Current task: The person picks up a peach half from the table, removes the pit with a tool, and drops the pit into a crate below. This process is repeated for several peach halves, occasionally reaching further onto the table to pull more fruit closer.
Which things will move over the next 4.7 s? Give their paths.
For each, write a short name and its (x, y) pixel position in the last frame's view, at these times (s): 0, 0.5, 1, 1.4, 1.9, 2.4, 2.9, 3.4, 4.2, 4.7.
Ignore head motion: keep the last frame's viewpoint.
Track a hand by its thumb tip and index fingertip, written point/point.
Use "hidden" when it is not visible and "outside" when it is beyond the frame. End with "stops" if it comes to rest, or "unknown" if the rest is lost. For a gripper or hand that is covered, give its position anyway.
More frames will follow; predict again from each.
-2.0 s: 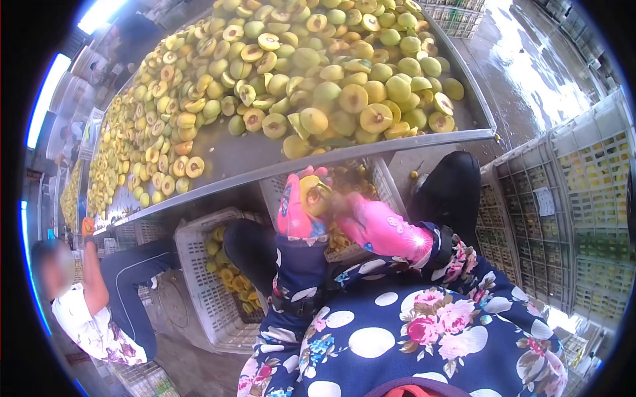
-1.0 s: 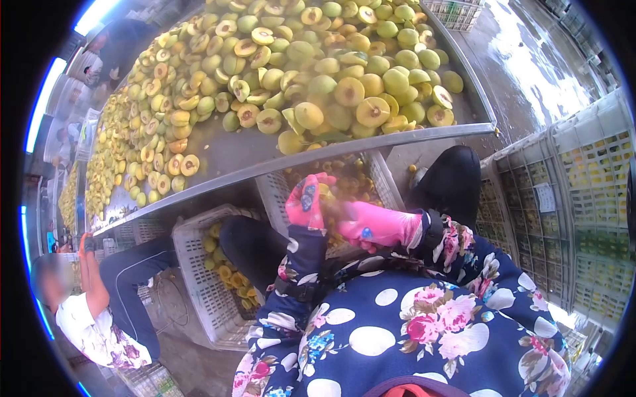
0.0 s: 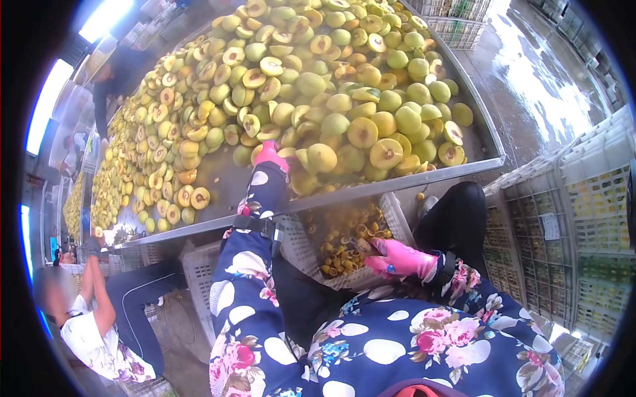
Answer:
pitting knife: (366, 247) (345, 237) (349, 244) (350, 243) (346, 246) (346, 251) (367, 275) (361, 255) (348, 251) (354, 254)
peach half: (285, 157) (303, 229) (330, 251) (341, 248) (339, 240) (339, 238) hidden hidden hidden hidden
peach half: (259, 153) (259, 153) (259, 153) (259, 153) (259, 153) (259, 153) (259, 153) (255, 155) (326, 288) (356, 309)
left hand: (289, 157)/(277, 146) (278, 201)/(302, 192) (303, 219)/(326, 205) (316, 219)/(333, 209) (315, 218)/(327, 213) (314, 219)/(329, 208) (198, 248)/(194, 249) (264, 158)/(259, 156) (287, 224)/(319, 210) (312, 233)/(336, 223)
right hand: (368, 262)/(371, 259) (352, 260)/(356, 244) (354, 266)/(357, 251) (359, 262)/(350, 245) (353, 262)/(336, 248) (355, 269)/(366, 277) (379, 282)/(378, 274) (368, 265)/(371, 255) (355, 275)/(361, 259) (360, 278)/(362, 260)

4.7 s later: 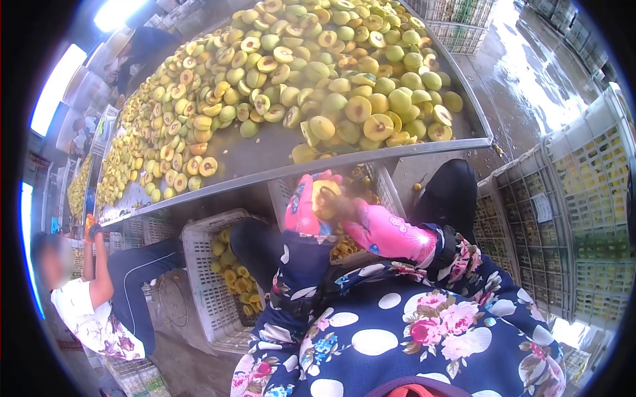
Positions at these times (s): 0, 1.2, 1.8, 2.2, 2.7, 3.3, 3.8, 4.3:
pitting knife: (341, 205) (359, 246) (357, 227) (350, 209) (330, 183) (336, 193) (335, 199) (334, 209)
peach half: (326, 198) (231, 209) hidden hidden hidden hidden hidden hidden
peach half: (274, 113) (274, 113) (241, 108) (241, 146) (303, 176) (321, 180) (322, 188) (327, 197)
left hand: (303, 179)/(326, 174) (217, 195)/(229, 193) (251, 123)/(240, 113) (230, 137)/(252, 134) (284, 158)/(308, 155) (302, 164)/(324, 161) (312, 175)/(317, 174) (314, 180)/(317, 181)
right hand: (345, 228)/(349, 214) (364, 254)/(363, 250) (360, 238)/(364, 236) (348, 222)/(356, 225) (331, 203)/(341, 194) (341, 212)/(337, 194) (341, 217)/(343, 204) (336, 223)/(338, 214)

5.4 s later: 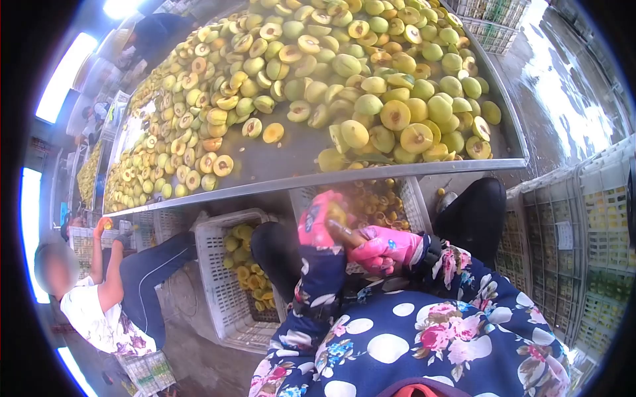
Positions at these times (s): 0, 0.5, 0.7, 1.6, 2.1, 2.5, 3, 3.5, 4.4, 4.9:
pitting knife: (345, 234) (375, 242) (373, 236) (371, 241) (373, 170) (373, 164) (374, 184) (373, 223) (366, 230) (366, 235)
peach half: (251, 127) (251, 127) (251, 127) (253, 122) (295, 154) (356, 195) (364, 201) (342, 212) (356, 219) (357, 223)
left hand: (321, 200)/(327, 194) (231, 180)/(222, 175) (272, 132)/(265, 125) (256, 126)/(250, 122) (292, 153)/(293, 138) (355, 187)/(355, 172) (357, 197)/(355, 184) (319, 192)/(340, 181) (343, 198)/(353, 198) (347, 206)/(358, 207)
right hand: (358, 256)/(368, 260) (385, 253)/(389, 246) (381, 247)/(386, 242) (379, 250)/(381, 243) (364, 189)/(362, 182) (362, 188)/(365, 177) (367, 205)/(365, 192) (374, 246)/(380, 229) (371, 250)/(372, 238) (371, 257)/(374, 258)

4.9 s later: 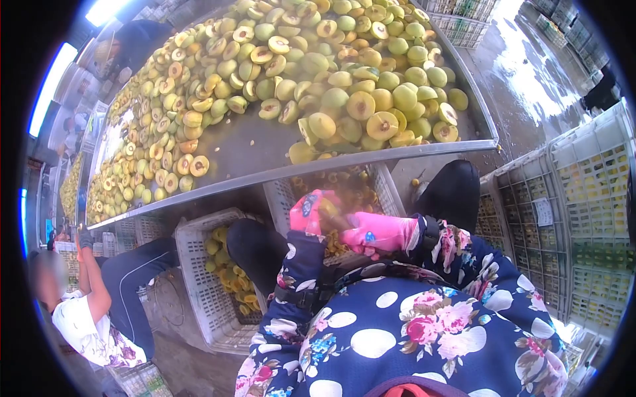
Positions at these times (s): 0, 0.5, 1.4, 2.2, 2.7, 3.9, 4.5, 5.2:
pitting knife: (338, 219) (343, 224) (352, 233) (360, 203) (355, 212) (352, 219) (340, 219) (356, 230)
peach half: (306, 131) (306, 131) (306, 131) (306, 180) (335, 201) (340, 205) (330, 202) hidden
left hand: (318, 193)/(329, 194) (324, 196)/(337, 199) (263, 165)/(253, 155) (274, 165)/(313, 158) (309, 188)/(333, 175) (327, 188)/(340, 184) (302, 191)/(319, 180) (295, 161)/(296, 138)
right hand: (343, 240)/(347, 242) (350, 242)/(362, 247) (354, 246)/(360, 239) (356, 219)/(353, 218) (356, 232)/(355, 230) (352, 236)/(345, 218) (354, 237)/(369, 247) (359, 240)/(362, 230)

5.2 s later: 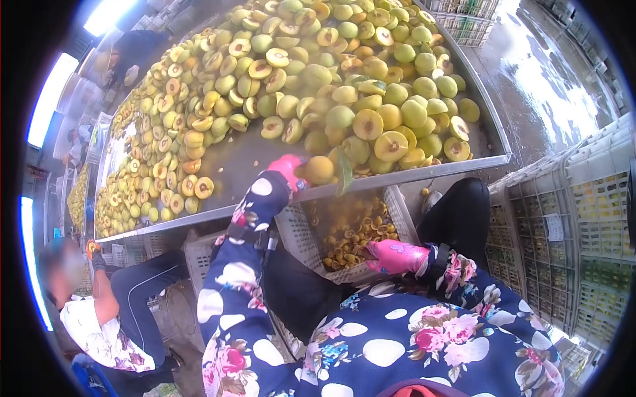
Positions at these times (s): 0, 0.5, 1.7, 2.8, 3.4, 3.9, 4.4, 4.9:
pitting knife: (365, 253) (358, 237) (338, 255) (339, 244) (342, 251) (345, 258) (369, 258) (380, 238)
peach half: (300, 173) (288, 204) (307, 231) (321, 242) (328, 243) (337, 240) hidden hidden
peach half: (319, 170) (319, 170) (319, 170) (319, 170) (319, 170) (319, 170) (319, 170) (305, 166)
left hand: (300, 184)/(301, 158) (261, 185)/(299, 176) (281, 221)/(300, 219) (297, 226)/(315, 216) (317, 225)/(327, 223) (327, 226)/(333, 220) (221, 238)/(214, 234) (310, 158)/(305, 153)
right hand: (368, 264)/(371, 252) (361, 257)/(360, 251) (344, 268)/(341, 257) (347, 264)/(352, 251) (352, 270)/(352, 257) (351, 275)/(368, 279) (372, 271)/(377, 264) (373, 254)/(379, 252)

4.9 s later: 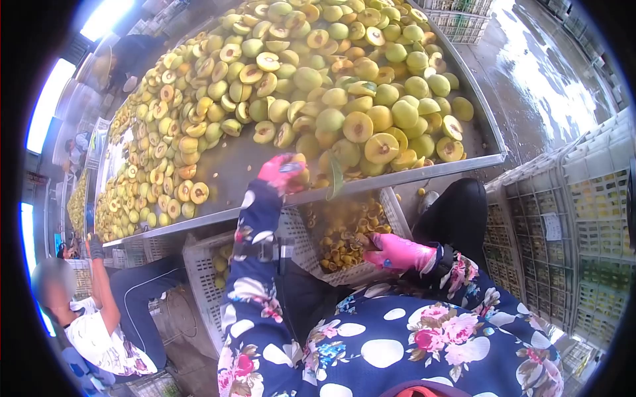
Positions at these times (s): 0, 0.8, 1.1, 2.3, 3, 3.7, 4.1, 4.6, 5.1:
pitting knife: (372, 241) (341, 233) (345, 240) (362, 261) (366, 239) (334, 229) (337, 236) (338, 246) (341, 254)
peach half: (297, 171) (321, 221) (328, 225) hidden hidden hidden hidden hidden hidden
peach half: (263, 132) (263, 132) (263, 132) (263, 132) (260, 129) (304, 219) (317, 228) (326, 235) (332, 237)
left hand: (300, 163)/(296, 158) (295, 206)/(324, 198) (309, 206)/(331, 206) (208, 247)/(196, 247) (258, 139)/(257, 130) (276, 207)/(300, 193) (290, 217)/(313, 205) (313, 219)/(327, 216) (322, 219)/(330, 220)
right hand: (365, 257)/(371, 255) (347, 256)/(352, 242) (349, 262)/(349, 247) (369, 272)/(370, 261) (363, 251)/(367, 244) (340, 253)/(348, 238) (343, 257)/(349, 245) (347, 267)/(352, 255) (347, 274)/(354, 275)

